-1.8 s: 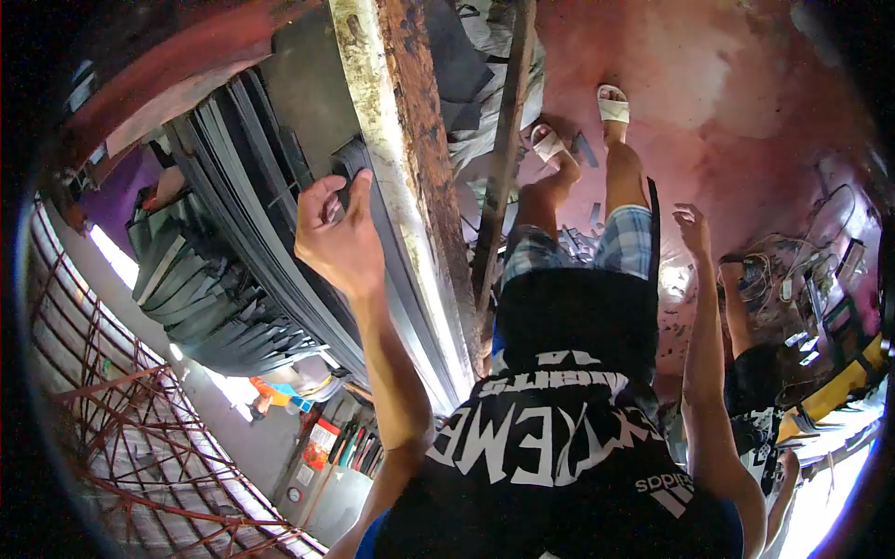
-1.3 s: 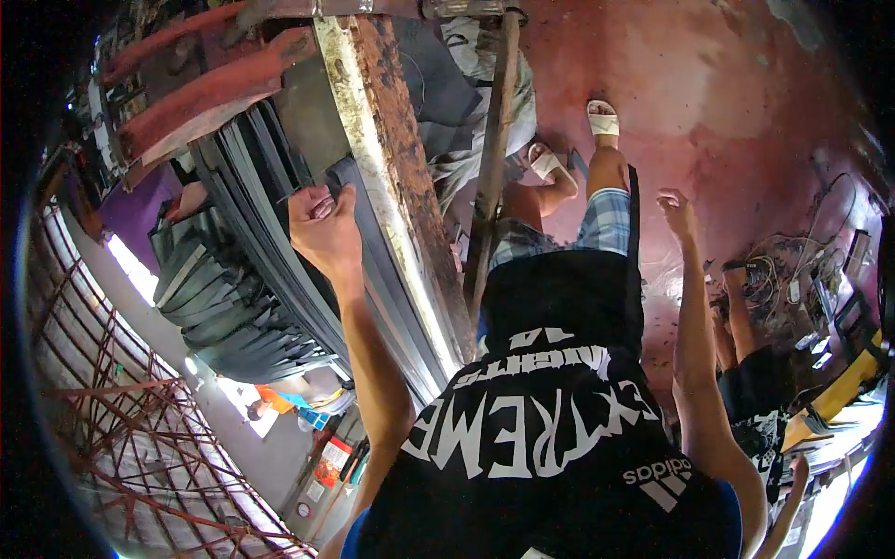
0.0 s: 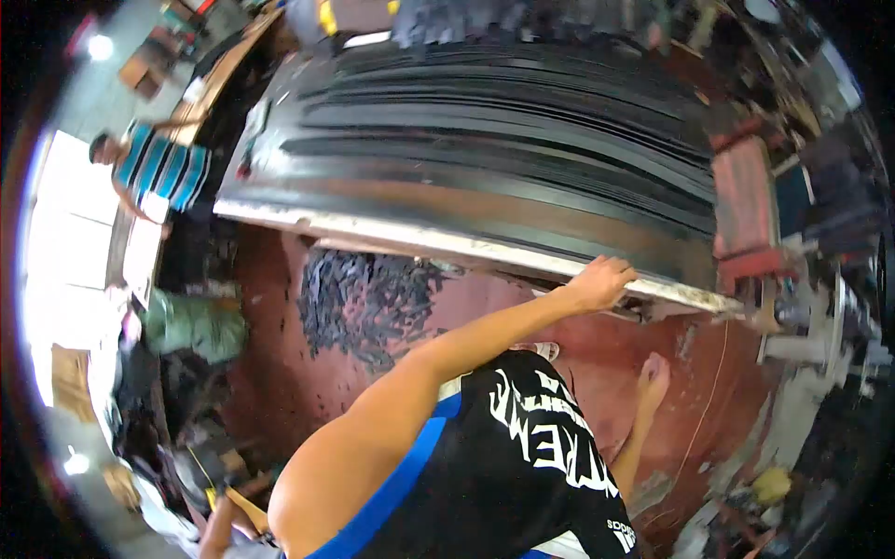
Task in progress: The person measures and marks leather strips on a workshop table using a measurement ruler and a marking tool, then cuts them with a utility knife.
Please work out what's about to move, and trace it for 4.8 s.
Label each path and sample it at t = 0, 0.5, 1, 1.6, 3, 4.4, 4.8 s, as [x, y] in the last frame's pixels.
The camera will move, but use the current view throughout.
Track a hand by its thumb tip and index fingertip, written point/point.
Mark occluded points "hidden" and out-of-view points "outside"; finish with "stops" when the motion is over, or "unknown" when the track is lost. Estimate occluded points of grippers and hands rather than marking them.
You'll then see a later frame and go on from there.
stack of long black leather strips: [447, 226] [407, 211] [430, 222] [401, 222] [359, 211] [363, 241] [364, 234]
left hand: [620, 291]/[631, 274] [377, 217]/[383, 199] [382, 212]/[391, 196] [374, 216]/[384, 200] [244, 200]/[252, 188] stops
right hand: [647, 363]/[653, 356] [528, 244]/[531, 220] [536, 244]/[540, 226] [444, 227]/[447, 207] [316, 207]/[319, 191] [320, 211]/[318, 192] [311, 206]/[316, 187]

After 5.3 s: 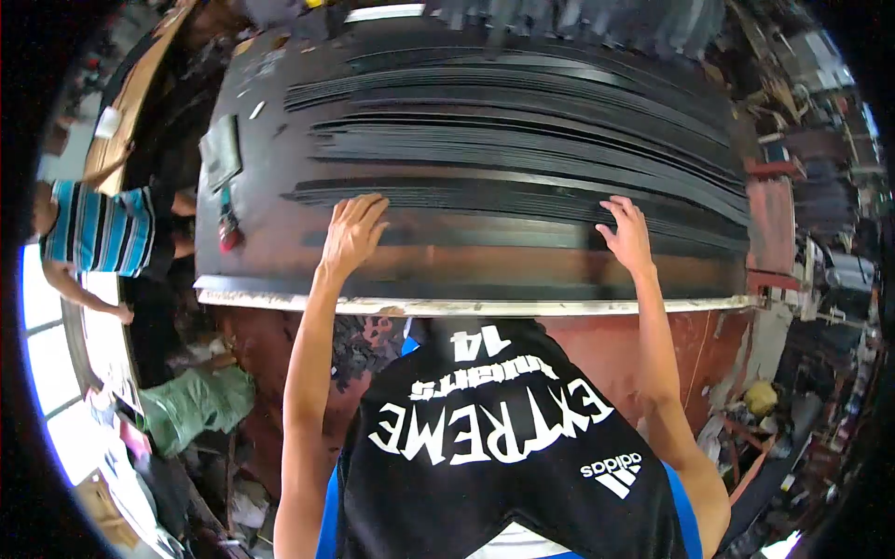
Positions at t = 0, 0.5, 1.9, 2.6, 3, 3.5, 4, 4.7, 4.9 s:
black measuring strip marked XL: [503, 214] [503, 214] [531, 224] [508, 273] [529, 289] stops
fanned bunch of black leather strips: [510, 198] [510, 198] [510, 198] [510, 198] [510, 198] [516, 191] [546, 191] [600, 199] [596, 199]
left hand: [383, 224]/[383, 200] [423, 213]/[428, 180] [337, 226]/[341, 203] [340, 260]/[337, 247] [423, 217]/[427, 185] [420, 196]/[431, 172] [418, 178]/[418, 159] [531, 174]/[551, 148] [532, 179]/[549, 148]
right hand: [601, 226]/[606, 202] [627, 233]/[629, 200] [715, 245]/[715, 227] [701, 277]/[698, 258] [648, 233]/[649, 206] [655, 220]/[652, 200] [678, 207]/[682, 195] [691, 213]/[726, 214] [674, 209]/[711, 195]

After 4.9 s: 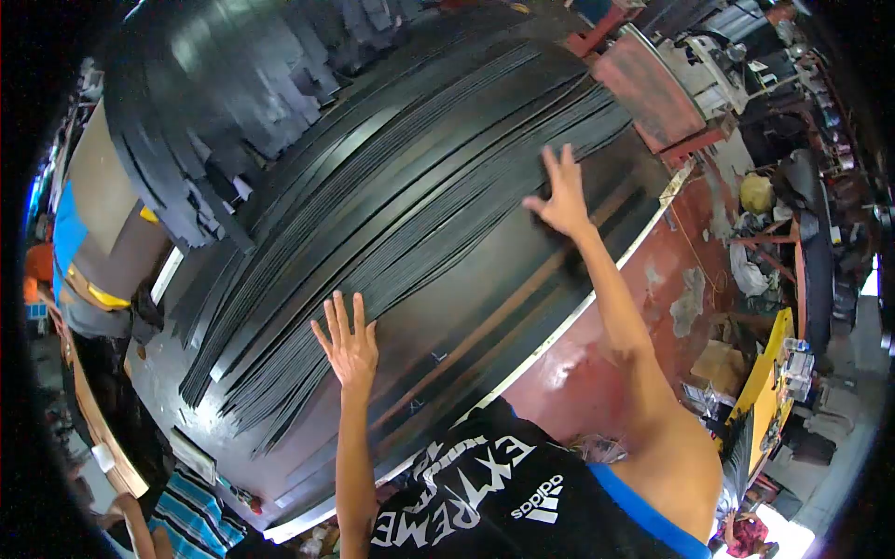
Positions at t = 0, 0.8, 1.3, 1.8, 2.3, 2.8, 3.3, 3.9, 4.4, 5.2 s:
black measuring strip marked XL: [501, 335] [501, 335] [501, 335] [501, 335] [501, 335] [449, 341] [447, 342] [456, 345] [479, 360] [491, 337]
fanned bunch of black leather strips: [454, 240] [390, 252] [381, 231] [380, 238] stops
left hand: [371, 325]/[355, 295] [292, 395]/[250, 390] [292, 402]/[251, 405] [292, 434]/[256, 431] [292, 487]/[285, 481] [329, 476]/[319, 466] [329, 476]/[320, 470] [312, 509]/[306, 510] [338, 516]/[330, 520] [335, 513]/[329, 515]
right hand: [526, 200]/[553, 147] [462, 240]/[439, 192] [445, 274]/[415, 233] outside outside [486, 368]/[475, 355] [518, 324]/[511, 312] [611, 215]/[622, 214] [607, 238]/[616, 238] [623, 259]/[608, 241]

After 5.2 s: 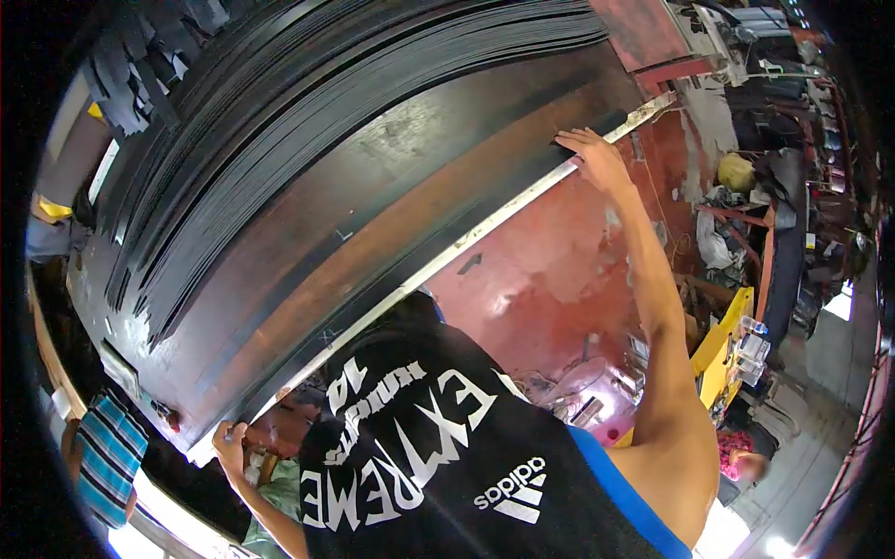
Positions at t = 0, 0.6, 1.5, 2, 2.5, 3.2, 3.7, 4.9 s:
stack of long black leather strips: [445, 238] [445, 238] [445, 238] [445, 238] [352, 307] [283, 331] [245, 372] [229, 363]
black measuring strip marked XL: [427, 245] [423, 248] [385, 282] [362, 298] [358, 295] [306, 321] [262, 385] [267, 379]
left hand: [241, 426]/[236, 429] [242, 422]/[235, 423] [245, 428]/[229, 423] [271, 396]/[253, 373] [278, 372]/[274, 357] [221, 425]/[209, 409] [224, 458]/[208, 457] [341, 450]/[338, 445]
right hand: [575, 160]/[559, 136] [576, 157]/[563, 133] [580, 154]/[564, 131] [510, 200]/[479, 178] [455, 241]/[428, 222] [426, 261]/[402, 242] [226, 436]/[204, 419] [221, 422]/[205, 409]

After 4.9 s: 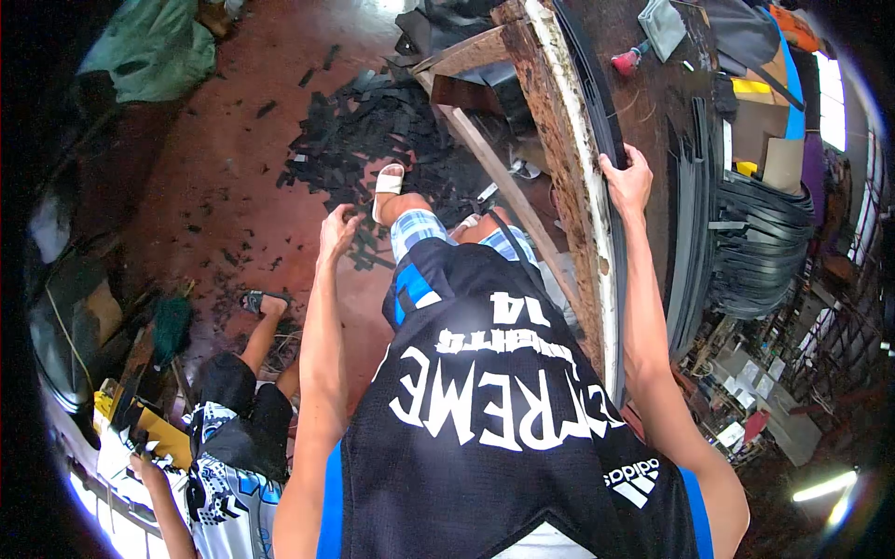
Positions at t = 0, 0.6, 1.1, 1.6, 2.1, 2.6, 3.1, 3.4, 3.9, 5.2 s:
utility knife with red and teal handle: [629, 59] [629, 59] [650, 54] [637, 46] [579, 105] [596, 119] [600, 121] [603, 124] stops
stack of long black leather strips: [617, 196] [612, 193] [584, 203] [583, 207] [577, 218] [570, 224] [579, 220] [576, 221] [574, 224] [571, 232]
black measuring strip marked XL: [620, 259] [640, 246] [648, 238] [654, 233] [657, 230] [656, 218] [668, 214] [664, 215] [662, 216] [657, 212]
left hand: [357, 217]/[351, 206] [367, 165]/[363, 157] [647, 77]/[647, 46] [643, 52]/[634, 42] [600, 109]/[589, 98] [615, 130]/[623, 105] [617, 130]/[626, 112] [621, 132]/[630, 112] [626, 135]/[637, 118] [646, 139]/[634, 113]
right hand: [604, 157]/[620, 145] [598, 141]/[614, 133] [603, 139]/[620, 128] [604, 138]/[621, 125] [600, 139]/[615, 129] [599, 140]/[615, 124] [613, 134]/[630, 122] [609, 133]/[623, 126] [608, 135]/[619, 126] [609, 139]/[610, 126]

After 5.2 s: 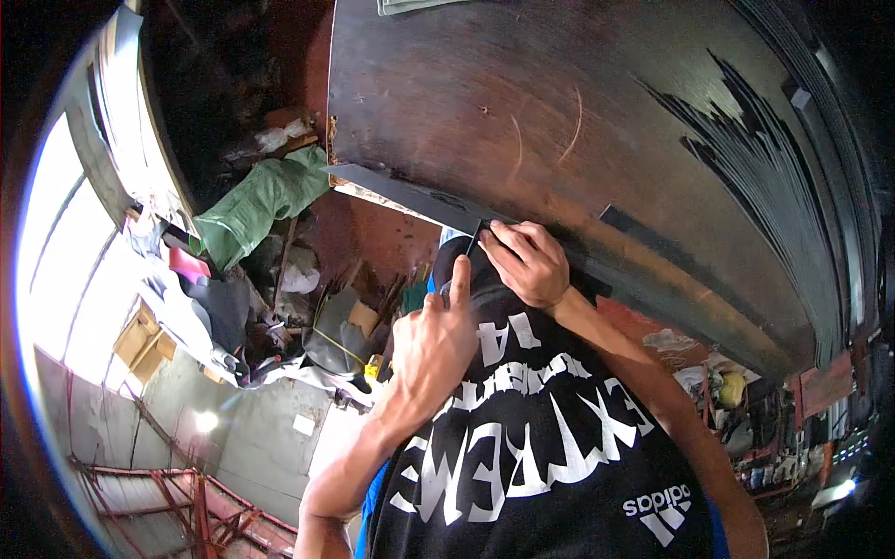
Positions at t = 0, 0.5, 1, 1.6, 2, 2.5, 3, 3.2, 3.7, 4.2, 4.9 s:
utility knife with red and teal handle: [468, 252] [471, 242] [462, 259] [460, 267] [466, 250] [470, 246] [455, 268] [459, 260] [470, 246] [455, 268] [468, 246]
stack of long black leather strips: [582, 277] [576, 266] [575, 291] [580, 291] [583, 277] [580, 283] [578, 297] [580, 293] [583, 286] [577, 299] [579, 294]
black measuring strip marked XL: [629, 295] [621, 285] [622, 323] [627, 321] [633, 304] [625, 320] [620, 336] [625, 329] [629, 317] [615, 339] [618, 333]
left hand: [454, 312]/[458, 254] [459, 311]/[458, 250] [456, 304]/[453, 265] [454, 316]/[450, 269] [459, 312]/[455, 255] [463, 294]/[458, 257] [451, 315]/[449, 268] [453, 312]/[450, 262] [472, 311]/[455, 254] [450, 318]/[444, 272] [461, 306]/[455, 254]

